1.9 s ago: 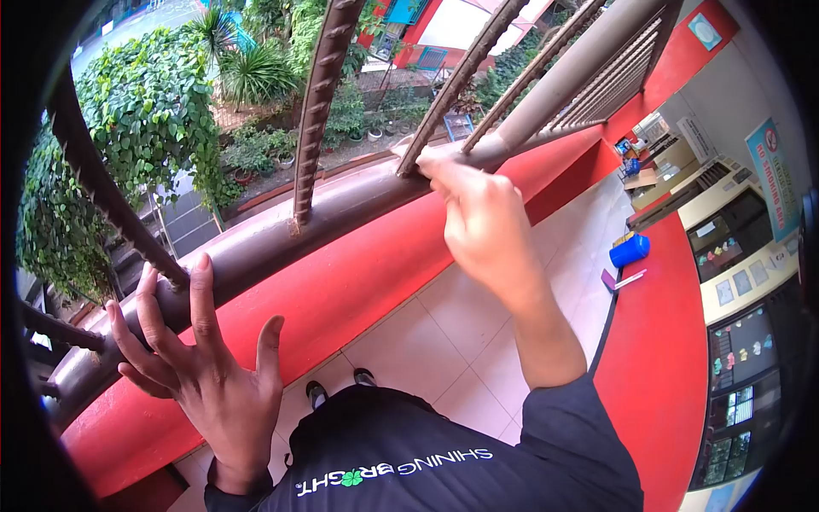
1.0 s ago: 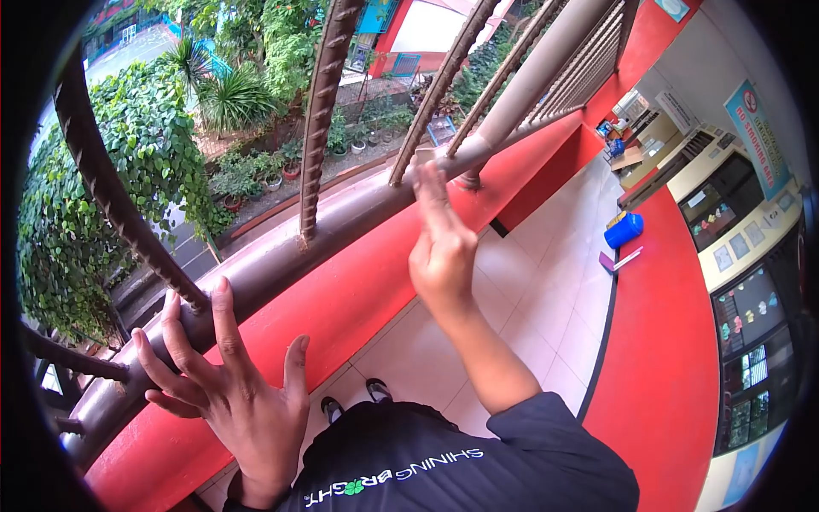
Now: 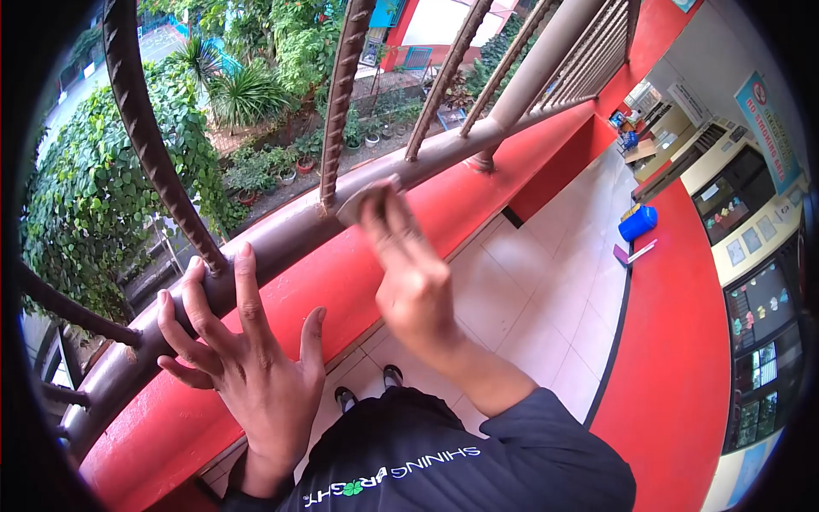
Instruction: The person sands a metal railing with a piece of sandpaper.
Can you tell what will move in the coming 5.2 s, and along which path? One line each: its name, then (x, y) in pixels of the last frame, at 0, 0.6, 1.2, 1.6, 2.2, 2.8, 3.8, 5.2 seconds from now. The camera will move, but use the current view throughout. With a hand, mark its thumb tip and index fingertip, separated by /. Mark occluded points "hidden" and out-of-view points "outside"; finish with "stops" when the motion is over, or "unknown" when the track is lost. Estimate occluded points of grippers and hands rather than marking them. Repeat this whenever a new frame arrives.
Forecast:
piece of brown sandpaper: (366, 200) (422, 163) (435, 153) (366, 155) (357, 160) (361, 177) (357, 207) (442, 156)
left hand: (302, 319)/(239, 253) (300, 314)/(242, 249) (301, 316)/(240, 255) (300, 315)/(239, 251) (297, 317)/(240, 255) (297, 313)/(242, 253) (294, 316)/(238, 254) (221, 268)/(214, 236)
right hand: (393, 257)/(363, 200) (428, 226)/(425, 166) (433, 215)/(431, 153) (403, 220)/(366, 156) (389, 207)/(354, 166) (374, 231)/(365, 189) (380, 267)/(359, 204) (434, 214)/(430, 159)

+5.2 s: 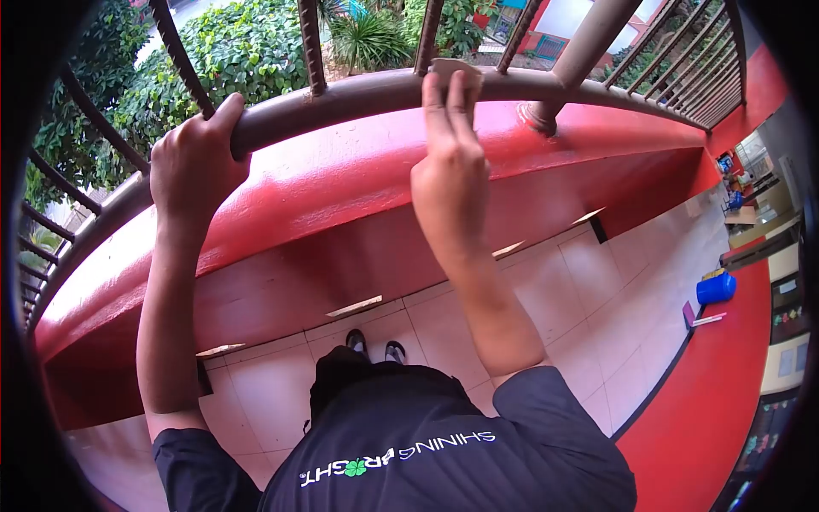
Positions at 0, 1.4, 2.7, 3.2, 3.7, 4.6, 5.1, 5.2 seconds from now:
piece of brown sandpaper: (454, 74) (483, 72) (454, 88) (383, 71) (352, 66) (320, 98) (289, 93) (310, 94)
left hand: (232, 137)/(232, 110) (238, 141)/(234, 112) (239, 138)/(234, 113) (242, 145)/(236, 113) (246, 146)/(234, 113) (227, 117)/(224, 118) (231, 120)/(228, 125) (233, 120)/(229, 124)
right hand: (441, 135)/(439, 74) (492, 83)/(493, 72) (459, 112)/(461, 89) (403, 77)/(403, 77) (356, 108)/(356, 74) (320, 144)/(342, 86) (304, 120)/(296, 94) (324, 135)/(306, 98)

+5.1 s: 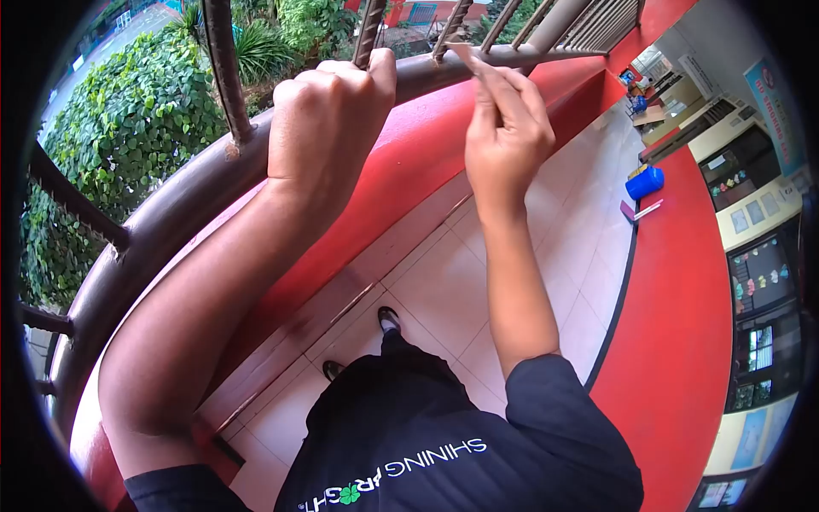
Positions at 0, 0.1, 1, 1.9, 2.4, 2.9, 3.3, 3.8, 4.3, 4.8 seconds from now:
piece of brown sandpaper: (462, 55) (441, 60) (414, 49) (419, 51) (418, 50) (420, 51) (489, 126) (523, 120) (567, 137) (491, 81)
right hand: (480, 78)/(477, 57) (455, 95)/(438, 62) (435, 74)/(417, 47) (434, 74)/(419, 54) (438, 72)/(423, 52) (440, 72)/(425, 49) (503, 139)/(497, 122) (535, 143)/(529, 132) (569, 151)/(568, 142) (500, 101)/(494, 81)

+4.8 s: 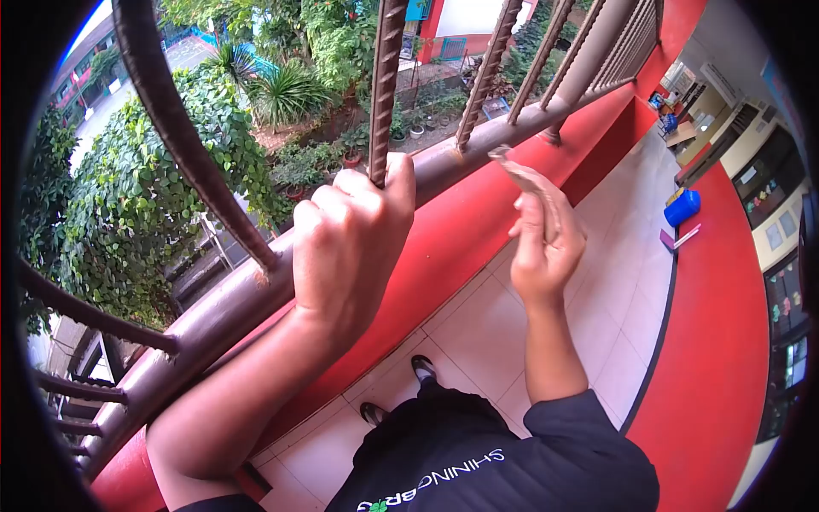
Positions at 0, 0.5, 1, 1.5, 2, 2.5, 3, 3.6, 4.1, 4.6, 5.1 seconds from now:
piece of brown sandpaper: (517, 170) (423, 151) (425, 140) (425, 138) (427, 153) (490, 142) (574, 191) (544, 160) (435, 149) (538, 143) (431, 159)
left hand: (361, 180)/(363, 181) (367, 181)/(367, 184) (366, 182)/(367, 184) (371, 179)/(371, 176) (370, 181)/(371, 172) (371, 179)/(368, 185) (408, 222)/(369, 166) (413, 219)/(364, 167) (404, 225)/(376, 177) (408, 222)/(369, 168) (399, 218)/(368, 181)
right hand: (527, 193)/(520, 171) (437, 174)/(427, 141) (427, 148)/(430, 137) (420, 147)/(421, 139) (424, 164)/(429, 159) (526, 149)/(508, 137) (596, 195)/(584, 183) (565, 187)/(560, 164) (453, 191)/(435, 142) (563, 171)/(553, 146) (431, 199)/(434, 168)

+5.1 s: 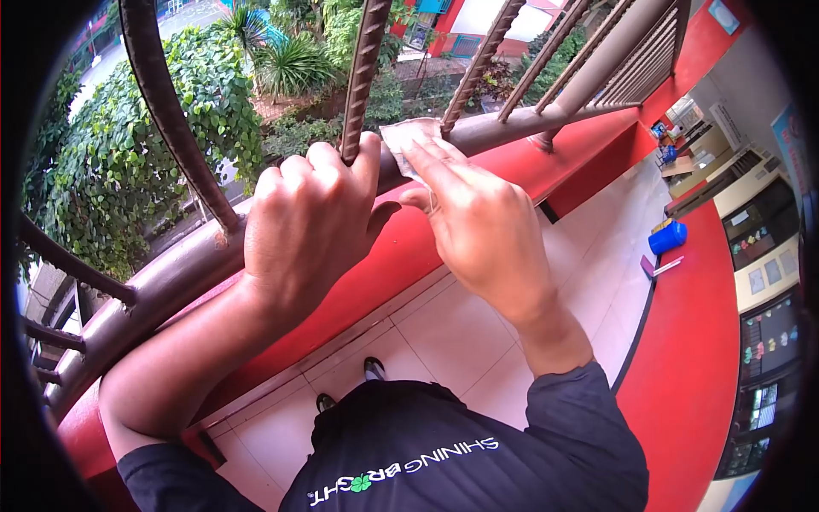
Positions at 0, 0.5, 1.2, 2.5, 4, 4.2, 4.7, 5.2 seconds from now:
piece of brown sandpaper: (409, 141) (442, 115) (475, 119) (474, 132) (471, 137) (473, 134) (448, 128) (544, 164)
left hand: (372, 199)/(345, 157) (380, 202)/(347, 148) (388, 195)/(351, 137) (383, 191)/(350, 138) (383, 193)/(361, 138) (381, 189)/(355, 153) (360, 165)/(352, 162) (356, 165)/(353, 162)
right hand: (403, 181)/(411, 150) (465, 130)/(451, 113) (487, 159)/(464, 114) (462, 174)/(457, 142) (449, 155)/(458, 131) (446, 151)/(456, 128) (447, 173)/(444, 134) (546, 192)/(549, 153)

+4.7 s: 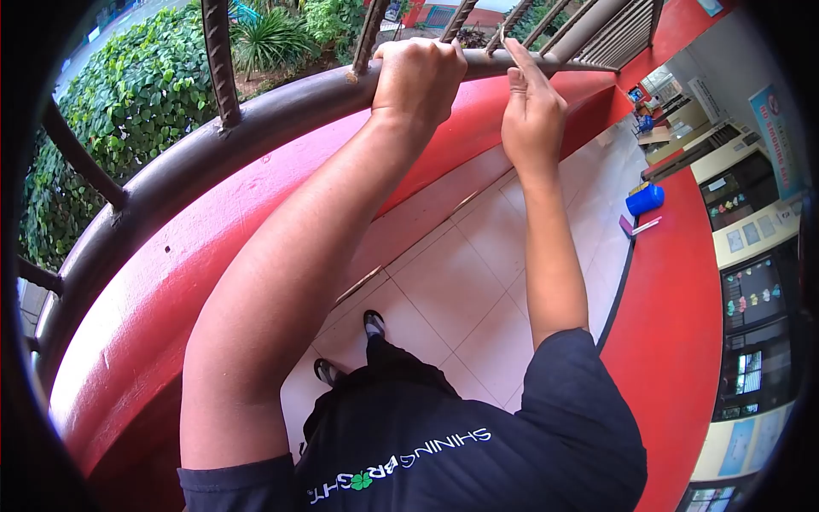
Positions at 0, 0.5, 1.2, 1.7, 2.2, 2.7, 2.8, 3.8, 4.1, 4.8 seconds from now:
piece of brown sandpaper: (505, 41) (565, 68) (480, 51) (473, 53) (503, 63) (476, 56) (474, 52) (471, 47) (461, 49) (461, 67)
left hand: (432, 64)/(427, 61) (428, 64)/(426, 61) (431, 73)/(428, 63) (427, 69)/(426, 63) (427, 68)/(426, 65) (425, 64)/(427, 61) (426, 66)/(427, 56) (406, 71)/(409, 71) stops
right hand: (505, 68)/(501, 45) (568, 83)/(566, 63) (479, 73)/(481, 52) (470, 77)/(470, 54) (493, 81)/(496, 62) (470, 88)/(463, 64) (481, 76)/(475, 57) (472, 52)/(461, 41) (460, 65)/(446, 48) (456, 86)/(454, 60)

